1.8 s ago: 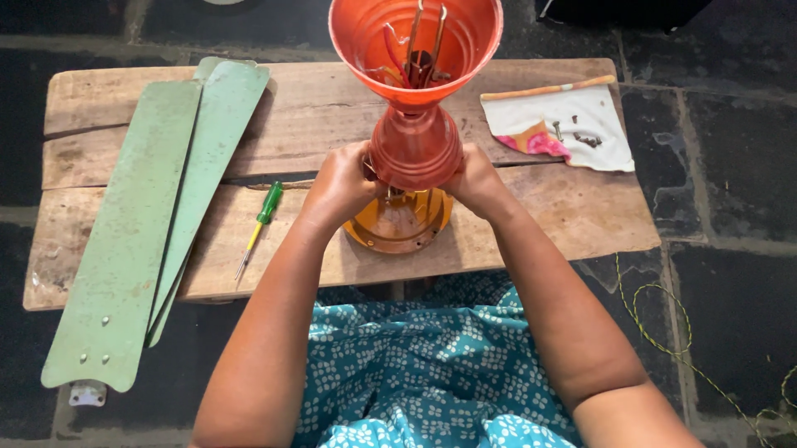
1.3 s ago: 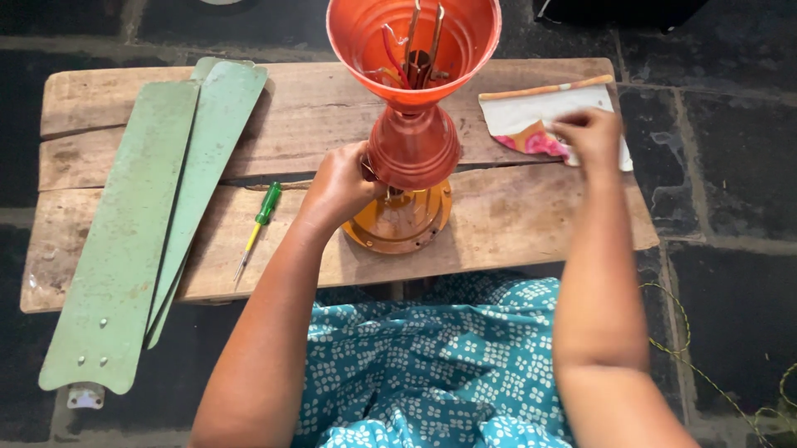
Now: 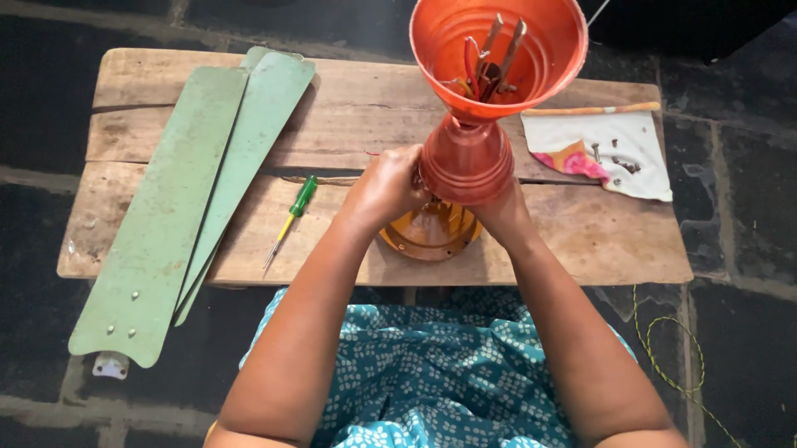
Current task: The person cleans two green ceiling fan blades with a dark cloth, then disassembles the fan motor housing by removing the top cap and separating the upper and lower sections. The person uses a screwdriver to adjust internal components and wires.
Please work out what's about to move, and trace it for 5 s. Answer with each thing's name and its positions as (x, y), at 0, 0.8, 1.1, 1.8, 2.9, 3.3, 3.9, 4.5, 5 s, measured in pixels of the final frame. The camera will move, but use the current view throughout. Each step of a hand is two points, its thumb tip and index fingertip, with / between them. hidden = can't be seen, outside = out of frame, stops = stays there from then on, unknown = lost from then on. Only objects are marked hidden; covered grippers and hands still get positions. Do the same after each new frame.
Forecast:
red fan downrod with two canopies: (477, 118) (474, 111) (451, 131) (453, 117) (463, 124) (462, 113) (469, 92) (477, 83) (503, 80)
small metal bolt: hidden hidden hidden (454, 241) (549, 176) (584, 152) stops
red wire: hidden (397, 166) (376, 159) (376, 159) hidden hidden hidden (417, 169) (398, 154)
left hand: (429, 186)/(433, 154) (384, 176)/(375, 169) (396, 216)/(398, 217) (443, 237)/(443, 240) (427, 221)/(434, 135) (431, 191)/(420, 112) (435, 157)/(419, 114) (440, 173)/(444, 151) (429, 162)/(430, 153)
right hand: (444, 176)/(467, 122) (454, 167)/(463, 133) (470, 201)/(463, 188) (465, 249)/(457, 239) (545, 151)/(544, 130) (466, 198)/(466, 125) (458, 154)/(451, 153) (461, 150)/(455, 143) (482, 137)/(475, 127)

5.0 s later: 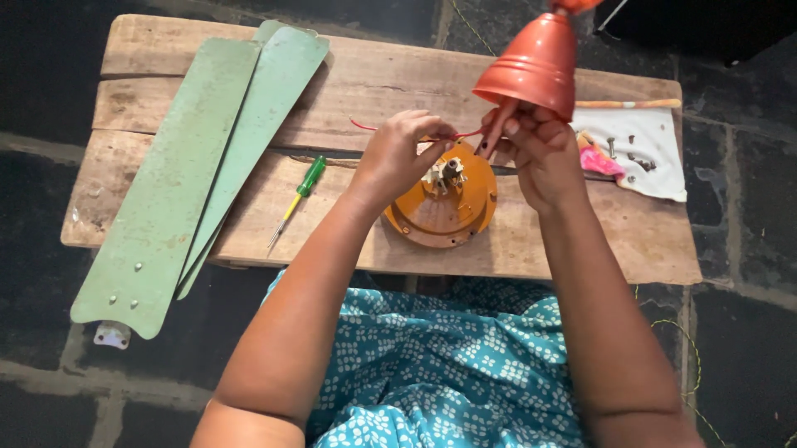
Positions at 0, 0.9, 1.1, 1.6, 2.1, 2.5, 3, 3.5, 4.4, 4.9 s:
red fan downrod with two canopies: (536, 62) (537, 55) (489, 57) (465, 55) (474, 57) (417, 71) (440, 84) (387, 69) (387, 66) (393, 62)
red wire: (417, 133) (471, 168) stops
yellow wire: (473, 183) (473, 183) (473, 183) (473, 183) (480, 142) (486, 113) (487, 110) (487, 107) (489, 114) (479, 107)
left hand: (450, 145)/(451, 135) (467, 126)/(474, 103) (480, 139)/(485, 144) (457, 117)/(475, 132) (457, 119)/(465, 116) (424, 101)/(413, 78) (443, 126)/(427, 87) (402, 89)/(395, 67) (414, 98)/(418, 85) (418, 83)/(425, 89)
right hand: (508, 122)/(502, 110) (536, 117)/(533, 92) (497, 122)/(493, 100) (466, 129)/(476, 99) (457, 138)/(481, 108) (476, 142)/(474, 133) (452, 164)/(457, 154) (491, 142)/(486, 146) (487, 172)/(488, 166) (496, 137)/(491, 127)

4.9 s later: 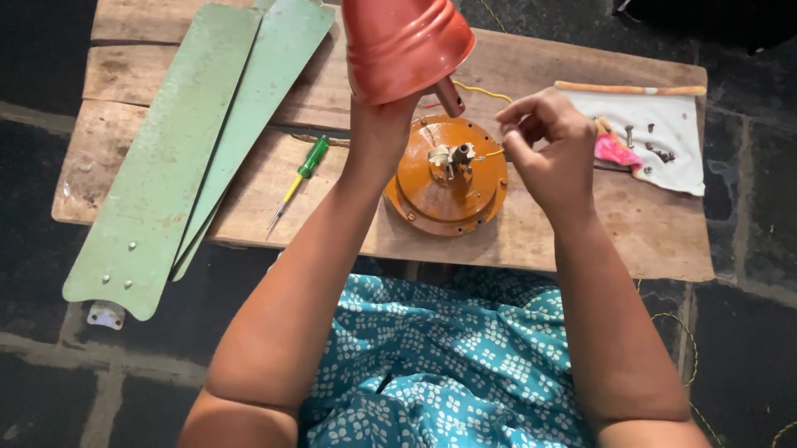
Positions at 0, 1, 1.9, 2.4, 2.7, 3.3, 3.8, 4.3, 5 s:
red fan downrod with two canopies: (405, 44) (393, 48) (380, 46) (313, 11) (318, 18) (364, 37) (375, 35) (373, 38) (370, 41)
red wire: (431, 106) (485, 128) (492, 124) (481, 113) (477, 118) (481, 151) stops
yellow wire: (493, 95) (497, 97) (497, 97) (466, 86) (464, 89) (485, 104) (485, 108) (476, 120) (484, 119)
left hand: (431, 67)/(438, 74) (423, 70)/(435, 62) (405, 66)/(419, 54) (336, 27)/(341, 15) (330, 32)/(340, 22) (376, 49)/(388, 54) stops
right hand: (509, 127)/(505, 117) (498, 162)/(500, 152) (503, 167)/(508, 159) (491, 169)/(482, 159) (478, 173)/(480, 170) (491, 172)/(488, 157) (475, 177)/(473, 159) (471, 165)/(472, 166) (470, 183)/(473, 137)

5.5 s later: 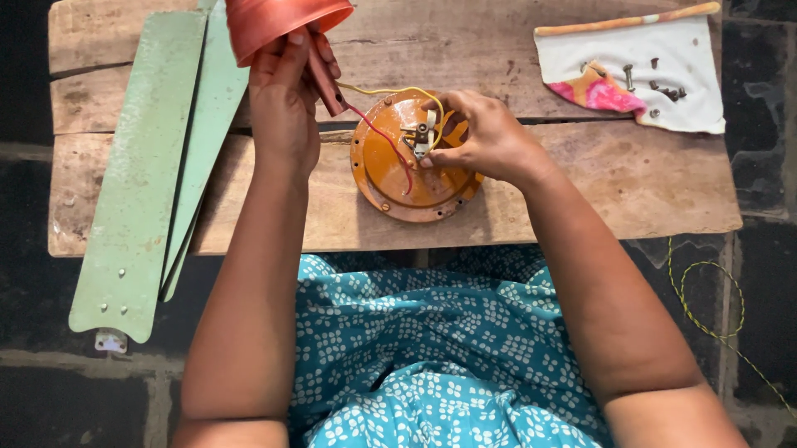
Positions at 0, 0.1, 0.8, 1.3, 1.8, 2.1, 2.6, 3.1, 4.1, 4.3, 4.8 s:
red fan downrod with two canopies: (286, 22) (288, 25) (278, 33) (279, 34) (281, 30) (294, 33) (301, 44) (317, 47) (302, 57) stops
red wire: (389, 139) (389, 139) (389, 139) (389, 139) (365, 132) (359, 143) (377, 138) (397, 157) (428, 163) (439, 169) (449, 167)
yellow wire: (412, 88) (413, 90) (408, 89) (407, 89) (411, 114) stops
left hand: (298, 33)/(315, 40) (297, 32)/(314, 37) (293, 31)/(310, 35) (292, 31)/(309, 35) (291, 34)/(307, 34) (314, 41)/(329, 44) (348, 65)/(358, 72) (363, 77)/(371, 84) (458, 171)/(470, 144) (452, 161)/(454, 151) (453, 158)/(454, 148)
right hand: (424, 168)/(430, 114) (425, 169)/(428, 112) (440, 131)/(436, 114) (444, 133)/(451, 125) (408, 190)/(402, 178) (430, 192)/(436, 195) (459, 160)/(468, 164) (472, 177)/(474, 178) (474, 161)/(471, 158) (472, 165)/(471, 162) (477, 165)/(482, 173)

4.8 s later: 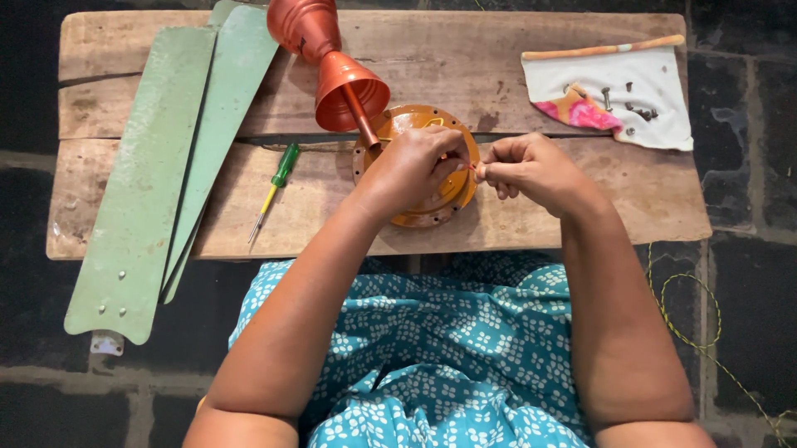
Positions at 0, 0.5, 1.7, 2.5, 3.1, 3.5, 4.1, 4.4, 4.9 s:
red wire: (468, 167) (459, 153) (449, 166) (412, 127) (409, 148) (405, 161) (403, 179) (419, 183) (377, 137)
yellow wire: (436, 121) (436, 121) (436, 121) (436, 121) (444, 138) (444, 138) (444, 131) stops
left hand: (460, 164)/(461, 155) (444, 154)/(440, 146) (439, 169)/(434, 159) (412, 148)/(409, 121) (413, 145)/(403, 136) (403, 165)/(397, 155) (412, 198)/(407, 199) (423, 199)/(415, 199) (405, 172)/(397, 160)
right hand: (481, 172)/(485, 180) (528, 164)/(529, 171) (499, 158)/(501, 167) (431, 173)/(436, 159) (433, 157)/(435, 130) (440, 153)/(439, 129) (426, 182)/(417, 182) (434, 179)/(428, 186) (432, 173)/(431, 181)

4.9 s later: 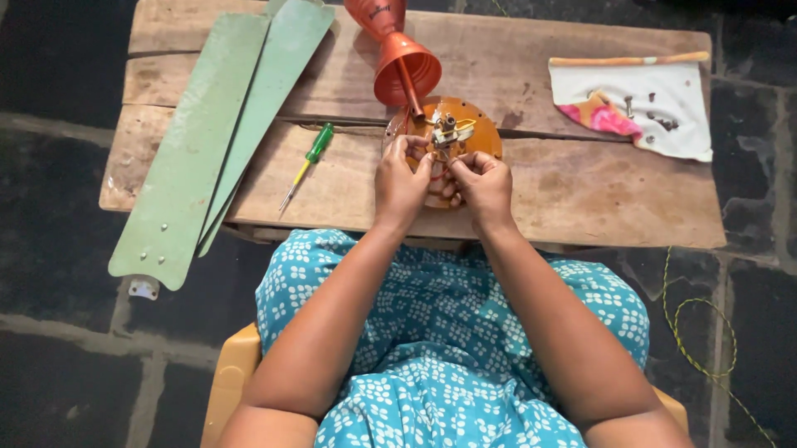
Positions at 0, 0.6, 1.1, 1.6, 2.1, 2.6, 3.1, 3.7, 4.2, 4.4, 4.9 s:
green and yellow screwdriver: (308, 164) (308, 164) (308, 164) (308, 164) (308, 164) (308, 164) (308, 164) (308, 164) (308, 164) (317, 143) (323, 139)
red wire: (405, 124) (403, 125) (401, 123) (401, 122) (402, 122) (401, 121) (401, 122) (400, 119) (401, 164) (402, 164) (404, 175)
left hand: (429, 155)/(421, 144) (429, 153)/(424, 142) (431, 152)/(427, 141) (430, 146)/(427, 138) (431, 152)/(428, 136) (429, 151)/(426, 136) (430, 151)/(425, 138) (425, 149)/(421, 136) (312, 123)/(306, 120) (315, 138)/(299, 138) (332, 140)/(313, 131)
right hand: (453, 159)/(451, 167) (451, 160)/(452, 167) (448, 160)/(452, 165) (445, 156)/(450, 152) (445, 153)/(446, 154) (442, 149)/(443, 152) (442, 152)/(444, 152) (447, 154)/(455, 152) (449, 155)/(449, 156) (447, 154)/(449, 153) (457, 164)/(464, 153)

